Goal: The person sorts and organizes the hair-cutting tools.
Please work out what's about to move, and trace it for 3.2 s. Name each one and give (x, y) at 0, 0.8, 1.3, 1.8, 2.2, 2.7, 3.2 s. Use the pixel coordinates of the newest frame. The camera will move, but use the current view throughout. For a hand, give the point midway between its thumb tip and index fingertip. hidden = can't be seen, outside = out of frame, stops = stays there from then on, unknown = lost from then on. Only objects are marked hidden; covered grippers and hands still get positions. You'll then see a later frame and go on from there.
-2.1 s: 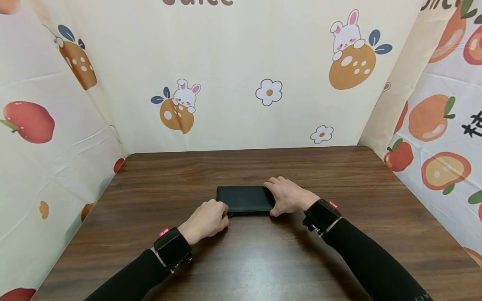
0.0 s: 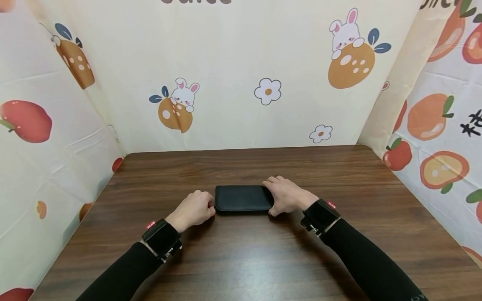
left hand: (209, 213) (209, 209) (208, 205) (209, 203) (208, 199) (209, 197) unknown

